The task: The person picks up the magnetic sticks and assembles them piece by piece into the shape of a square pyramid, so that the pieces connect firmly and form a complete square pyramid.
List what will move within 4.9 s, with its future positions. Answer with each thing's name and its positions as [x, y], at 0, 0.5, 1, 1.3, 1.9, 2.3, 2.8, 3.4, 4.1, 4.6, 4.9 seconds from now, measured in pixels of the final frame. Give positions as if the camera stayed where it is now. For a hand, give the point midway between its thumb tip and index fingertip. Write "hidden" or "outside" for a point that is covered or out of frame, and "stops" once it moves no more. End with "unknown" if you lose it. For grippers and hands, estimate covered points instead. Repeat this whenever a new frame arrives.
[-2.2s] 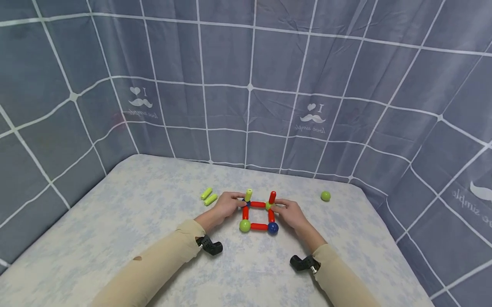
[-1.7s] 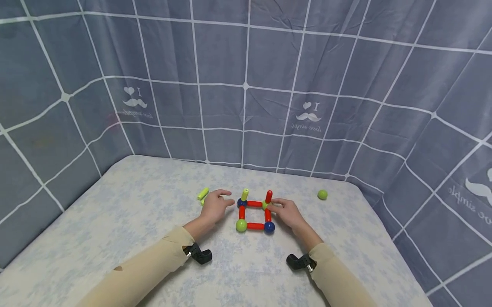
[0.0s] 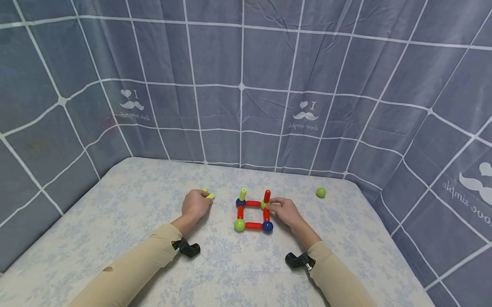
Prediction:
lime green magnetic stick: [210, 197] [210, 195] [217, 196] [220, 198] [229, 205] [236, 209] [242, 214] [243, 214] [237, 202] [240, 196] [241, 196]
left hand: [208, 197] [208, 195] [216, 196] [220, 197] [228, 203] [233, 207] [240, 211] [239, 221] [231, 207] [235, 200] [236, 200]
right hand: [263, 205] [263, 205] [263, 205] [263, 205] [263, 205] [264, 205] [264, 205] [264, 202] [267, 217] [264, 229] [264, 230]

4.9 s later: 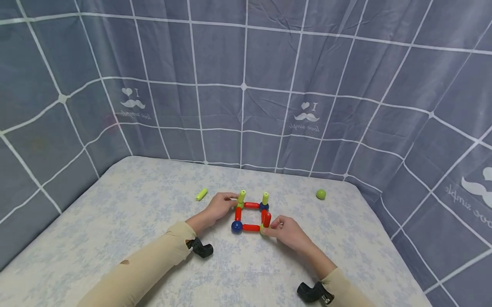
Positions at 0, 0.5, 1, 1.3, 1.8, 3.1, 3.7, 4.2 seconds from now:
lime green magnetic stick: [201, 194] [201, 194] [201, 194] [201, 194] [201, 194] [209, 194] [212, 192] [222, 194]
left hand: [236, 201] [236, 201] [235, 200] [227, 197] [209, 190] [205, 194] [211, 193] [222, 194]
right hand: [264, 231] [266, 205] [262, 205] stops

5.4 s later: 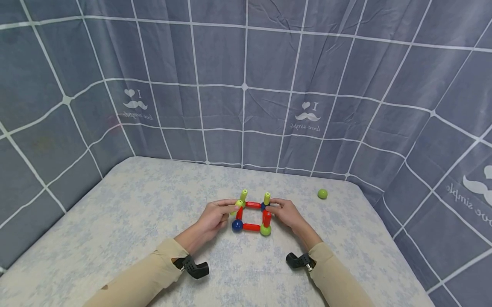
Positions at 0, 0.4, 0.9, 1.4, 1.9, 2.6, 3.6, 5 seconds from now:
lime green magnetic stick: [237, 206] [239, 210] [240, 211] [240, 214] [240, 215] [244, 213] stops
left hand: [237, 205] [241, 207] [238, 208] [239, 210] [239, 212] [244, 212] [244, 209] [248, 202]
right hand: [263, 205] [263, 205] [263, 205] [263, 205] [270, 210] [262, 222] [261, 214] [261, 203]

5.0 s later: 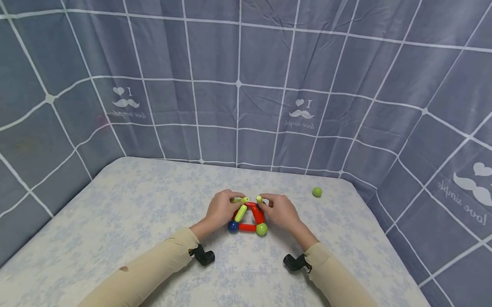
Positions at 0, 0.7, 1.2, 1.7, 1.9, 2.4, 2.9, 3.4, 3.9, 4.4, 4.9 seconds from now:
left hand: [242, 201] [240, 202] [240, 203] [239, 202] [233, 205] [232, 222] stops
right hand: [256, 202] [253, 205] [253, 205] [255, 205] [262, 204] [286, 196] [307, 185] [316, 185] [316, 190] [316, 192] [311, 191]

